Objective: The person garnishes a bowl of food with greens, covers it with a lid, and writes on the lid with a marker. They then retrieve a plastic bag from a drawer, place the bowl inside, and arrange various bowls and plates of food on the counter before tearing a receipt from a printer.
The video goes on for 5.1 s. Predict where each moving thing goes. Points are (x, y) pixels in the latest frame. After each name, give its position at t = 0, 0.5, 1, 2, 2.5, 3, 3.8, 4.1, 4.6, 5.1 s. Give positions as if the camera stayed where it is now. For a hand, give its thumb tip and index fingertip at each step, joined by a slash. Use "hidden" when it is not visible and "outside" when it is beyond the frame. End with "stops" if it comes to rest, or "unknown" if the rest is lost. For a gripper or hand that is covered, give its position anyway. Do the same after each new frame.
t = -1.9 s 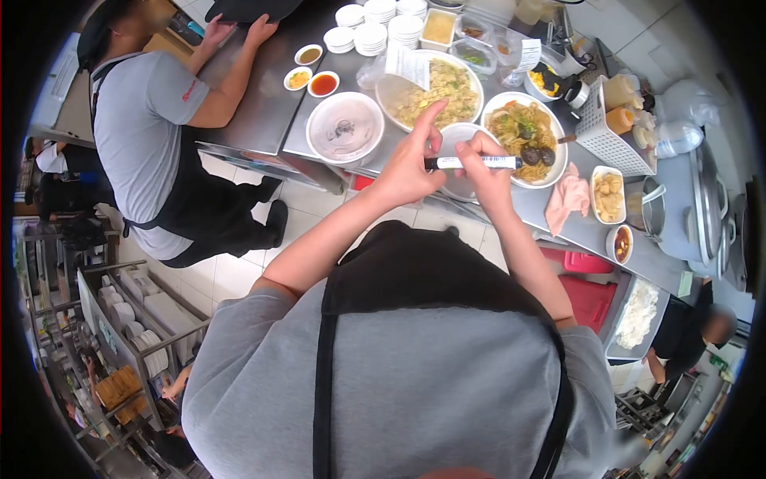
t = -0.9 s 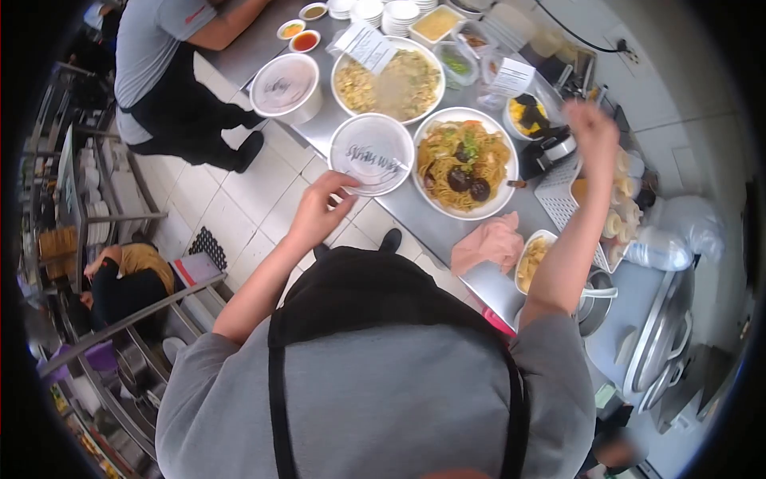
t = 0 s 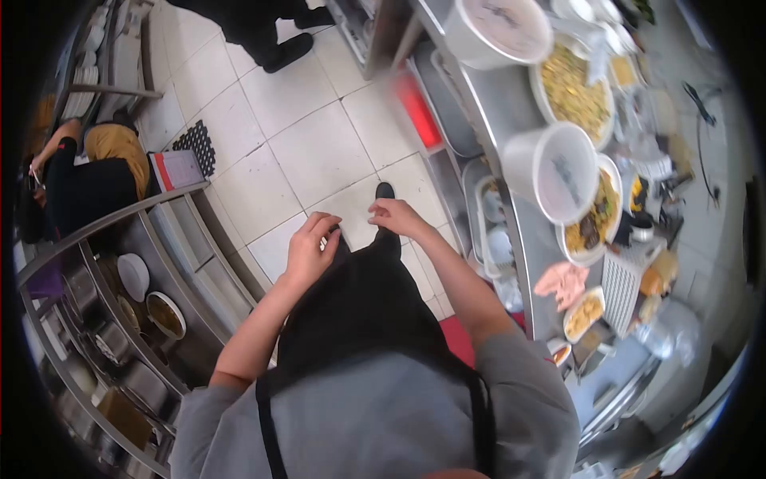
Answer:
translucent plastic carrier bag: hidden hidden (406, 103) (399, 119) (398, 118) (327, 197) (342, 367) (506, 306) (392, 258) (409, 262)
clear plastic drawer of red and white bags: (416, 110) (404, 106) (395, 122) stops
left hand: (334, 228)/(336, 218) (311, 236)/(311, 232) (324, 217)/(323, 213) (324, 225)/(324, 222) (328, 225)/(326, 224) (320, 219)/(330, 212) (623, 409)/(684, 241) outside (282, 119)/(296, 92) (371, 218)/(357, 175)
right hand: (376, 214)/(377, 204) (402, 137)/(406, 131) (412, 119)/(414, 114) (402, 121)/(413, 117) (392, 124)/(394, 126) (351, 206)/(357, 174) (416, 385)/(419, 343) (583, 354)/(579, 322) (506, 319)/(505, 291) (473, 282)/(471, 274)

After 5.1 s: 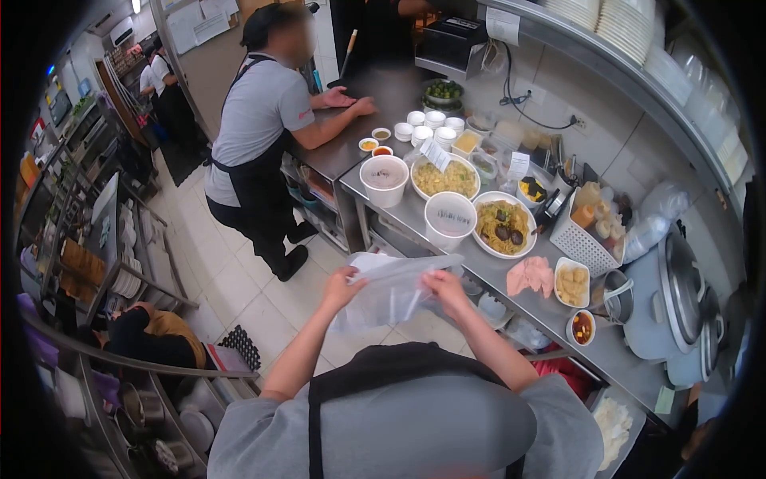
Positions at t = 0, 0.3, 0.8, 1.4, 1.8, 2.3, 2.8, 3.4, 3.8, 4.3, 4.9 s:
white lidded takeout tub with bold writing: (450, 219) (450, 219) (450, 219) (450, 219) (450, 219) (450, 219) (454, 218) (435, 187) (446, 207) (440, 201) (440, 201)
white lidded takeout tub with pinkish contents: (383, 180) (383, 180) (383, 180) (383, 180) (383, 180) (383, 180) (383, 180) (383, 180) (383, 180) (386, 180) (408, 192)
translucent plastic carrier bag: (393, 291) (400, 291) (396, 292) (357, 320) (355, 317) (365, 327) (390, 255) (456, 187) (414, 197) (410, 205) (419, 207)
left hand: (366, 279)/(354, 266) (398, 297)/(392, 299) (333, 308)/(329, 296) (334, 291)/(335, 281) (312, 329)/(323, 318) (309, 309)/(320, 299) (356, 216)/(369, 206) (403, 181)/(407, 165) (379, 189)/(386, 178) (366, 211)/(375, 206) (379, 178)/(390, 165)
right hand: (423, 277)/(423, 277) (387, 296)/(399, 299) (460, 264)/(457, 260) (370, 322)/(363, 311) (390, 311)/(383, 302) (437, 254)/(435, 255) (474, 226)/(470, 221) (464, 202)/(458, 193) (461, 202)/(464, 202) (403, 174)/(405, 173) (430, 177)/(426, 170)

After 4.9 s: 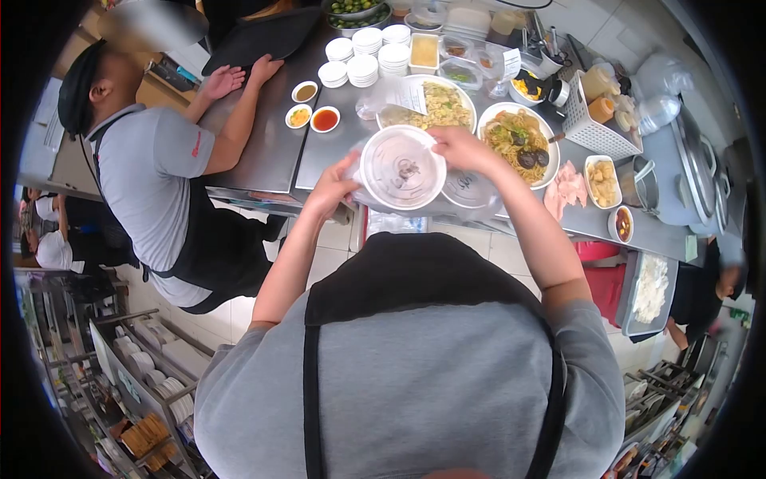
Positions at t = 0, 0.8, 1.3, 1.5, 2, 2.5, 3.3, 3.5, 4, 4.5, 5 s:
white lidded takeout tub with bold writing: (469, 186) (458, 174) (442, 177) (442, 177) (442, 177) (442, 177) (442, 177) (442, 177) (420, 176) (367, 187) (325, 197)
white lidded takeout tub with pinkish contents: (402, 168) (382, 172) (374, 168) (374, 168) (374, 168) (374, 168) (374, 168) (374, 168) (358, 161) hidden hidden
translucent plastic carrier bag: (437, 192) (423, 176) (427, 161) (435, 153) (434, 144) (412, 151) (377, 142) (375, 140) (383, 154) (317, 153) (257, 149)
small plastic packet with paper receipt: (401, 97) (401, 97) (401, 97) (401, 97) (403, 91) (384, 47) (330, 144) hidden hidden hidden hidden
left hand: (361, 179)/(361, 147) (407, 190)/(409, 162) (305, 102)/(313, 75) (315, 72)/(319, 60) (329, 75)/(328, 45) (312, 103)/(310, 65) (296, 62)/(315, 29) (309, 47)/(313, 19) (381, 87)/(381, 49) (282, 61)/(276, 10) (224, 79)/(204, 25)
right hand: (432, 144)/(419, 134) (447, 198)/(443, 141) (562, 160)/(557, 156) (569, 115)/(562, 112) (432, 59)/(405, 52) (388, 16)/(377, 14) (414, 155)/(420, 143) (489, 180)/(487, 159) (409, 76)/(401, 61) (475, 134)/(481, 129) (456, 184)/(456, 173)

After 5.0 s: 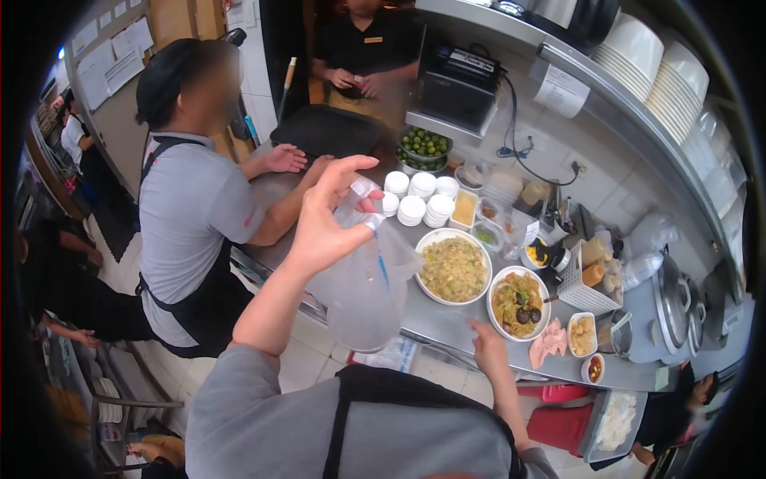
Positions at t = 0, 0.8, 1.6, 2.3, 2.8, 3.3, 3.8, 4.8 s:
white lidded takeout tub with bold writing: (365, 317) (369, 264) (343, 196) (348, 182) (356, 153) (361, 120) stops
white lidded takeout tub with pinkish contents: hidden hidden hidden hidden (311, 154) (332, 118) stops
translucent plastic carrier bag: (363, 278) (374, 193) (344, 111) (353, 96) (356, 85) (371, 78) (323, 97) (323, 97)
left hand: (371, 218)/(374, 162) (348, 112)/(347, 74) (329, 71)/(332, 47) (335, 62)/(334, 42) (341, 58)/(332, 58) (347, 56)/(337, 55) (347, 80)/(338, 75) (559, 220)/(554, 213)
right hand: (472, 333)/(473, 324) (464, 360)/(477, 332) (462, 353)/(478, 323) (463, 354)/(478, 323) (462, 353)/(478, 322) (461, 353)/(479, 322) (462, 352)/(479, 321) (321, 337)/(296, 329)

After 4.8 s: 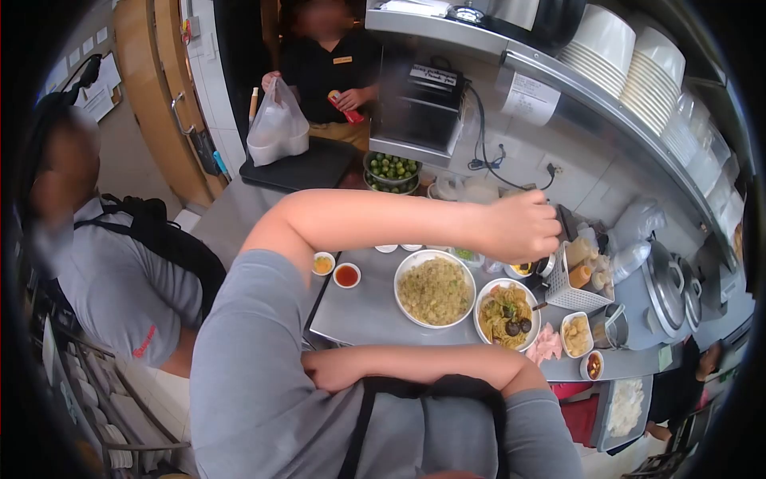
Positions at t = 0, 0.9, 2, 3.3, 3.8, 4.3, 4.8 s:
left hand: (537, 244)/(531, 238) (499, 266)/(497, 257) (494, 269)/(493, 260) (502, 268)/(501, 260) unknown
right hand: (303, 392)/(279, 384) (315, 409)/(301, 405) (301, 406)/(264, 378) (297, 414)/(266, 386) (296, 400)/(269, 375) (295, 401)/(267, 370) (290, 399)/(266, 363)

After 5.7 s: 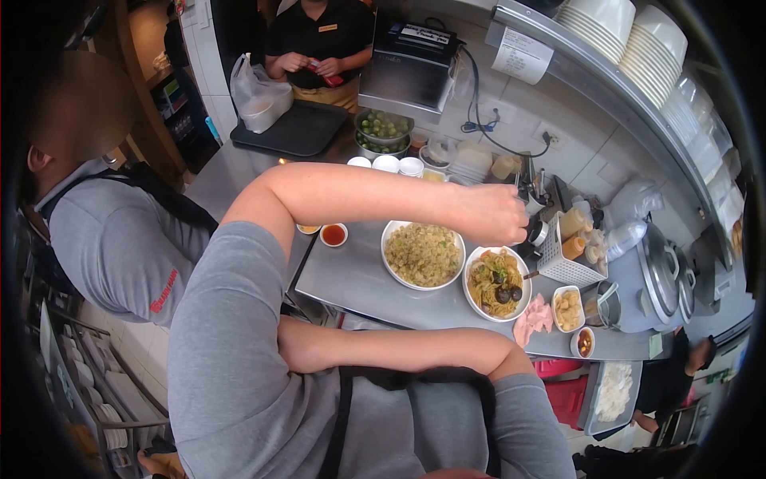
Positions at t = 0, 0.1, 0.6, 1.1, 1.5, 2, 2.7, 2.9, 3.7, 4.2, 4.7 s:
left hand: (505, 234)/(502, 227) (506, 233)/(504, 226) (507, 232)/(505, 225) (512, 228)/(508, 220) (509, 224)/(508, 218) (506, 221)/(503, 211) (306, 217)/(299, 187) (292, 202)/(277, 176) (308, 238)/(310, 194) (315, 216)/(322, 178) (360, 227)/(357, 214)
right hand: (261, 351)/(239, 319) (269, 351)/(246, 324) (256, 350)/(243, 306) (265, 338)/(244, 296) (265, 339)/(246, 305) (270, 334)/(257, 311) (425, 351)/(425, 349) (450, 372)/(449, 369) (460, 382)/(468, 372) (491, 345)/(501, 336) (536, 310)/(542, 304)

